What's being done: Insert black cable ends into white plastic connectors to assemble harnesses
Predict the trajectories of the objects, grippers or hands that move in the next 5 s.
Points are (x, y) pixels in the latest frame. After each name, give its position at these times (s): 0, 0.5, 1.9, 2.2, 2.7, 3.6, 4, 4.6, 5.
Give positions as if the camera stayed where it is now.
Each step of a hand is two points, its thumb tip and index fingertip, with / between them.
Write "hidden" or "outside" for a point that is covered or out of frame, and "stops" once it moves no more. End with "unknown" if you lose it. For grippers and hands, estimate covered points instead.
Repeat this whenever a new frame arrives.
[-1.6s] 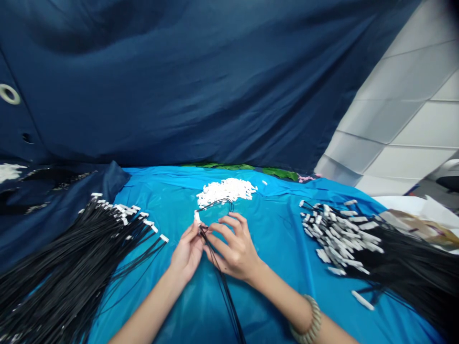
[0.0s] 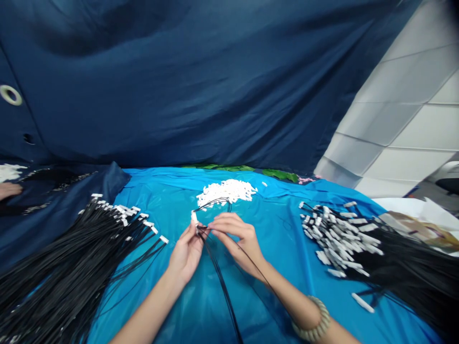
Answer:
white plastic connector: (194, 218) (198, 219) (209, 228) (213, 231) (209, 225) (194, 216) (198, 218) stops
black cable harness: (217, 268) (216, 264) (221, 268) (222, 269) (222, 267) (217, 257) stops
left hand: (195, 224)/(197, 222) (199, 225)/(201, 226) (211, 232)/(214, 233) (215, 234)/(218, 235) (211, 231)/(213, 231) (196, 221)/(198, 223) (201, 224)/(202, 226) stops
right hand: (217, 231)/(209, 229) (264, 199)/(250, 188) (224, 227)/(220, 230) (223, 231)/(224, 237) (221, 230)/(221, 226) (241, 214)/(234, 212) (231, 221)/(226, 219) (233, 219)/(229, 217) (233, 218)/(230, 217)

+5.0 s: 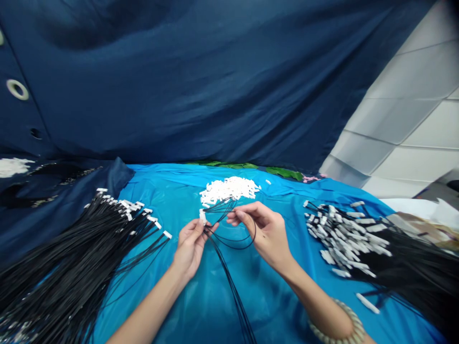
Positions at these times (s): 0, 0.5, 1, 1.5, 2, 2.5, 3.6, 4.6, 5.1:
white plastic connector: (202, 216) (209, 220) (210, 220) (210, 221) (212, 224) (216, 226) (208, 218) (199, 214) (197, 214)
black cable harness: (220, 256) (224, 257) (225, 259) (225, 259) (225, 259) (227, 263) (222, 255) (220, 252) (219, 258)
left hand: (205, 221)/(206, 224) (210, 225)/(213, 226) (211, 225)/(213, 226) (211, 226)/(214, 227) (214, 228)/(217, 231) (217, 232)/(221, 232) (211, 224)/(213, 226) (201, 220)/(203, 219) (199, 219)/(201, 218)
right hand: (239, 215)/(236, 213) (231, 223)/(223, 221) (230, 222)/(225, 223) (228, 220)/(225, 221) (230, 221)/(229, 225) (230, 227)/(228, 231) (241, 216)/(235, 199) (227, 227)/(222, 222) (218, 244)/(213, 247)

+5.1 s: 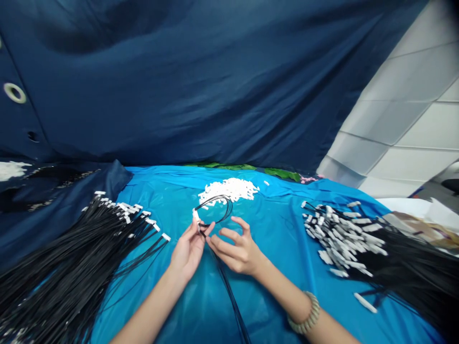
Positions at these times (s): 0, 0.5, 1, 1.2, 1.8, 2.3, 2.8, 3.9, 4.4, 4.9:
white plastic connector: (196, 216) (197, 216) (204, 221) (206, 223) (207, 223) (210, 225) (200, 218) (202, 219) (206, 221) (208, 222)
black cable harness: (217, 260) (217, 256) (218, 259) (220, 261) (221, 262) (222, 262) (229, 274) (218, 253) (223, 259) (224, 259)
left hand: (197, 221)/(199, 220) (199, 222)/(201, 222) (207, 227)/(210, 230) (210, 229)/(211, 230) (211, 231)/(212, 230) (213, 231)/(215, 231) (204, 222)/(206, 223) (206, 225)/(207, 227) (208, 227)/(211, 229) (210, 228)/(212, 229)
right hand: (216, 246)/(211, 249) (241, 209)/(233, 211) (230, 225)/(224, 224) (222, 229)/(218, 229) (222, 230)/(219, 231) (220, 233)/(217, 235) (215, 246)/(217, 244) (280, 191)/(284, 168) (224, 231)/(219, 232) (223, 230)/(219, 233)

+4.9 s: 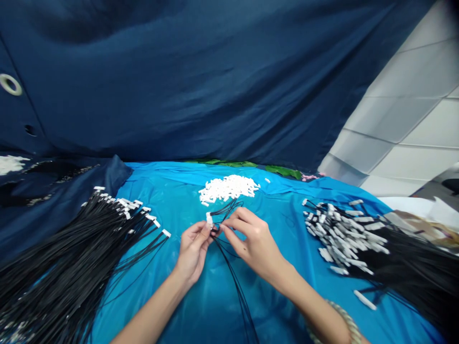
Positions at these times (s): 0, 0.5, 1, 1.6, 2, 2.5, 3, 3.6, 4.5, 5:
white plastic connector: (209, 219) (210, 219) (210, 220) (210, 220) (211, 220) (211, 220) (202, 214) stops
black cable harness: (225, 256) (226, 256) (225, 256) (225, 257) (225, 256) (225, 256) (225, 260) (219, 249) (218, 252) (218, 253)
left hand: (211, 225)/(213, 226) (212, 225)/(215, 227) (212, 225)/(215, 227) (214, 225)/(216, 227) (214, 226)/(216, 228) (215, 227)/(216, 227) (205, 219)/(207, 219) (203, 219)/(205, 219) stops
right hand: (225, 227)/(220, 229) (227, 227)/(220, 230) (229, 228)/(220, 230) (229, 228)/(222, 232) (228, 230)/(220, 231) (226, 231)/(221, 235) (221, 237)/(217, 233) (231, 223)/(231, 226) (216, 243)/(214, 244) (215, 246)/(214, 246)

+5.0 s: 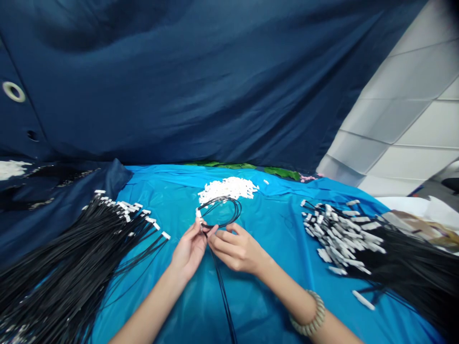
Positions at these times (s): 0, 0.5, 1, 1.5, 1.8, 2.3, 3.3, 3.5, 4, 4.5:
white plastic connector: (198, 215) (198, 215) (199, 216) (201, 217) (199, 216) (203, 217) (207, 219) (207, 219) (196, 215) (196, 214)
black cable harness: (216, 254) (216, 252) (209, 251) (211, 251) (211, 246) (214, 251) (216, 254) (216, 254) (213, 254) (214, 233)
left hand: (200, 221)/(201, 221) (200, 221)/(203, 220) (201, 222)/(203, 222) (203, 223)/(204, 222) (203, 221)/(205, 221) (205, 223)/(209, 225) (210, 227)/(212, 229) (210, 226)/(212, 227) (199, 218)/(201, 220) (199, 218)/(202, 221)
right hand: (214, 247)/(213, 247) (214, 241)/(210, 238) (211, 247)/(208, 240) (215, 238)/(210, 236) (255, 198)/(251, 188) (225, 226)/(220, 226) (223, 229)/(220, 231) (224, 229)/(218, 226) (214, 244)/(209, 247) (267, 191)/(263, 186)

